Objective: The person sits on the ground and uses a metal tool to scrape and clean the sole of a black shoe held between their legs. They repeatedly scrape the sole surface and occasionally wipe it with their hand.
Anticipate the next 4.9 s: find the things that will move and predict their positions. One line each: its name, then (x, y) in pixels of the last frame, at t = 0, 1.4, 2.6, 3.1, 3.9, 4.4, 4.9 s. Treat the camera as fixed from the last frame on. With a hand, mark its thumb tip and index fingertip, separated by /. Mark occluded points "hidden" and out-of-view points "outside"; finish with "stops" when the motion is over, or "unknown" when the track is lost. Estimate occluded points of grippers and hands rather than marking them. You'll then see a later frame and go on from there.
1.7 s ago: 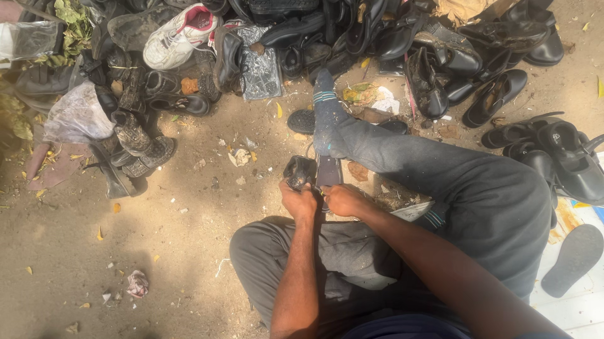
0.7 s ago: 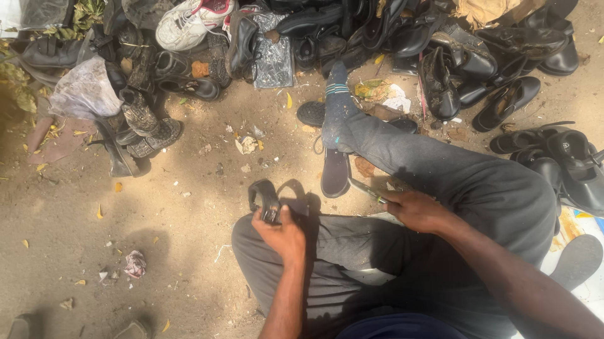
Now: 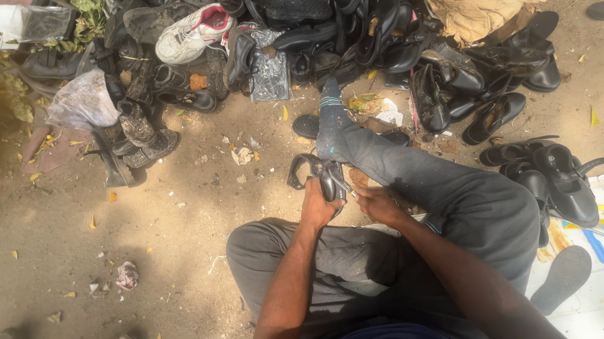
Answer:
metal knife: (345, 186) hidden (427, 69) (294, 161) (346, 182) (337, 187) (332, 189)
dusty black shoe: (429, 97) (429, 97) (418, 94) (295, 188) (310, 179) stops
left hand: (338, 200)/(318, 176) (321, 194)/(312, 193) (300, 181)/(290, 170) (313, 199)/(308, 186) (310, 179)/(303, 176) stops
right hand: (357, 200)/(352, 189) (528, 87)/(543, 77) (424, 96)/(435, 90) (314, 179)/(316, 168) (357, 204)/(357, 208) (344, 197)/(351, 198) (337, 199)/(343, 199)

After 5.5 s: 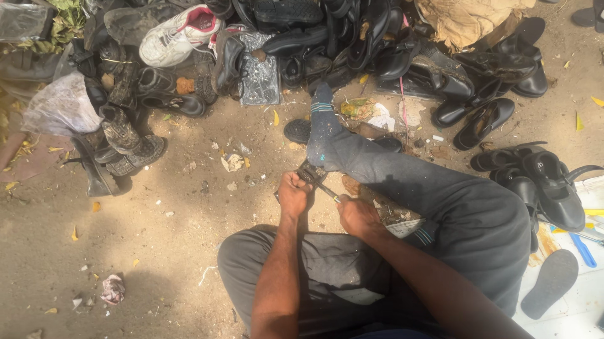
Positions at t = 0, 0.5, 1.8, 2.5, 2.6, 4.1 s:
metal knife: (329, 192) (325, 197) (334, 199) (341, 204) (335, 204) (342, 219)
dusty black shoe: (303, 180) (305, 183) (323, 185) (325, 186) stops
left hand: (311, 185)/(302, 180) (312, 186)/(301, 180) (330, 193)/(329, 192) (334, 191)/(334, 190) (334, 192)/(334, 191) (325, 202)/(328, 195)
right hand: (339, 207)/(343, 207) (331, 203)/(325, 209) (335, 205)/(338, 209) (341, 210)/(346, 216) (335, 209)/(342, 214) (343, 231)/(341, 236)

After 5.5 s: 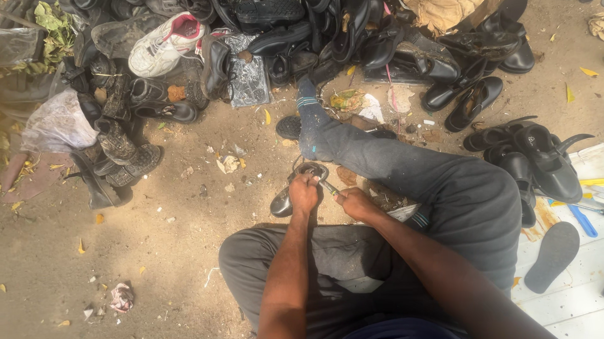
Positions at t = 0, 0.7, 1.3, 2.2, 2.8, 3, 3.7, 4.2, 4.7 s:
metal knife: (329, 187) (329, 187) (327, 189) (330, 205) (336, 182) (330, 175) (325, 191) (332, 207) (325, 224)
dusty black shoe: (298, 188) (300, 188) (303, 184) (308, 185) (305, 174) (305, 170) (308, 175) (313, 173) (313, 177)
left hand: (314, 177)/(312, 177) (311, 170)/(311, 173) (306, 172)/(308, 171) (297, 173)/(300, 172) (322, 182)/(308, 175) (317, 178)/(308, 172) (311, 172)/(313, 173) (309, 168)/(315, 165) (299, 169)/(307, 164)
right hand: (335, 198)/(344, 209) (332, 193)/(339, 201) (330, 199)/(336, 203) (337, 220)/(342, 222) (345, 194)/(348, 193) (335, 182)/(337, 182) (329, 200)/(337, 207) (330, 216)/(332, 226) (325, 232)/(327, 240)

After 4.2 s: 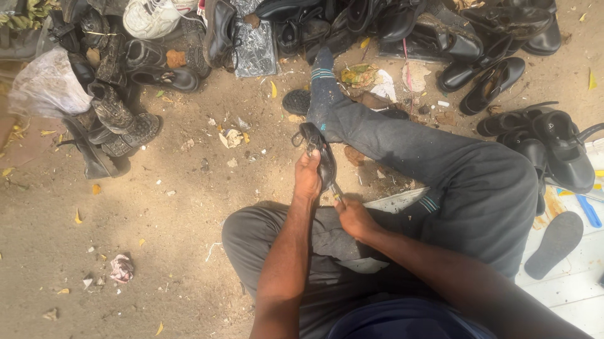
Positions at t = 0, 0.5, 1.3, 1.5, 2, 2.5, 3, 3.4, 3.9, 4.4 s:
metal knife: (337, 193) (329, 211) (327, 176) (313, 164) (324, 185) (329, 191) (353, 192) (335, 174) (334, 177) (343, 173)
dusty black shoe: (319, 157) (319, 161) (321, 173) (321, 171) (323, 170) (323, 171) (322, 174) (320, 169) (320, 170) hidden
dusty black leather shoe upper: hidden hidden (278, 170) (277, 171) (281, 177) (288, 187) (282, 186) (281, 175) (225, 166) hidden
left hand: (316, 152)/(323, 149) (306, 152)/(314, 148) (301, 166)/(293, 162) (310, 173)/(306, 175) (307, 182)/(300, 180) (315, 185)/(310, 187) (271, 178)/(268, 181) (315, 164)/(300, 157) (236, 171)/(227, 168) (346, 107)/(340, 105)
right hand: (334, 203)/(336, 212) (329, 218)/(330, 226) (338, 188)/(337, 172) (326, 177)/(322, 163) (336, 194)/(326, 184) (343, 192)/(331, 187) (367, 198)/(360, 187) (347, 184)/(340, 172) (352, 190)/(345, 176) (352, 183)/(346, 171)

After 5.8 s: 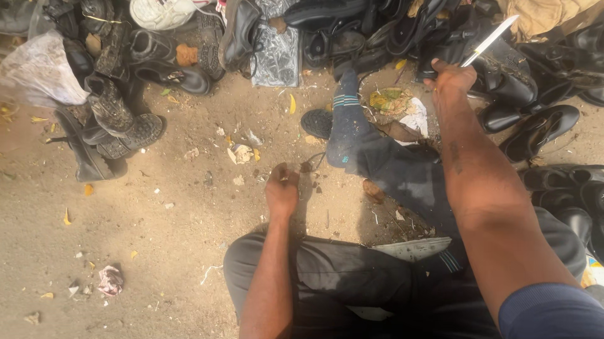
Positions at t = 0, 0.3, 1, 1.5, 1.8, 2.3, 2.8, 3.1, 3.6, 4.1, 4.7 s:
metal knife: (486, 43) (394, 166) (357, 208) (353, 210) (337, 199) (338, 202) (335, 202) (332, 205) (325, 222) (335, 223) (350, 220)
shiny black shoe: (440, 58) (359, 149) (318, 201) (317, 205) (321, 203) (324, 200) (324, 202) (324, 203) (324, 202) (330, 207) (340, 203)
left hand: (297, 174)/(284, 165) (290, 172)/(281, 164) (319, 198)/(312, 196) (323, 199)/(320, 200) (328, 200)/(324, 203) (327, 197)/(320, 198) (323, 193)/(317, 194) (322, 195)/(315, 196) (319, 191)/(316, 192) (329, 212)/(328, 210) (344, 199)/(340, 202)
right hand: (434, 60)/(447, 63) (376, 173)/(378, 167) (358, 229)/(364, 233) (361, 227)/(363, 220) (344, 210)/(347, 208) (347, 217)/(350, 215) (338, 213)/(339, 218) (338, 215)/(333, 221) (325, 232)/(324, 238) (337, 234)/(337, 236) (353, 236)/(355, 238)

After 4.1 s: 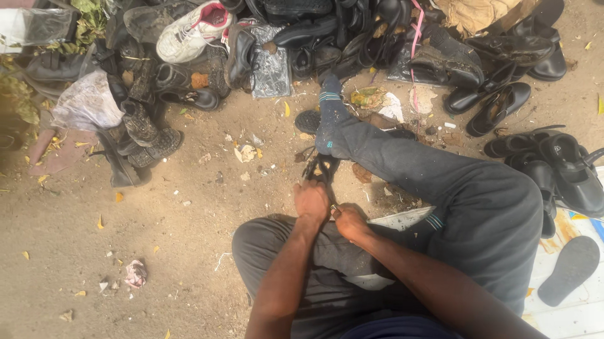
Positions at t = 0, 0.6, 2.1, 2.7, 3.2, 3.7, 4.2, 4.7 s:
metal knife: (332, 202) (344, 197) (353, 204) (352, 189) (345, 193) (338, 195) (339, 183) (344, 203)
shiny black shoe: (320, 174) (328, 171) (346, 178) (316, 192) (315, 190) (319, 184) (319, 181) (320, 186)
left hand: (324, 190)/(323, 189) (337, 178)/(334, 181) (343, 194)/(346, 186) (338, 183)/(335, 179) (331, 175)/(330, 173) (324, 171)/(324, 169) (318, 162)/(318, 159) (311, 161)/(311, 159)
right hand: (335, 212)/(335, 215) (348, 210)/(351, 213) (352, 208)/(350, 208) (361, 195)/(366, 205) (348, 199)/(352, 208) (341, 206)/(347, 208) (346, 198)/(351, 200) (351, 213)/(355, 214)

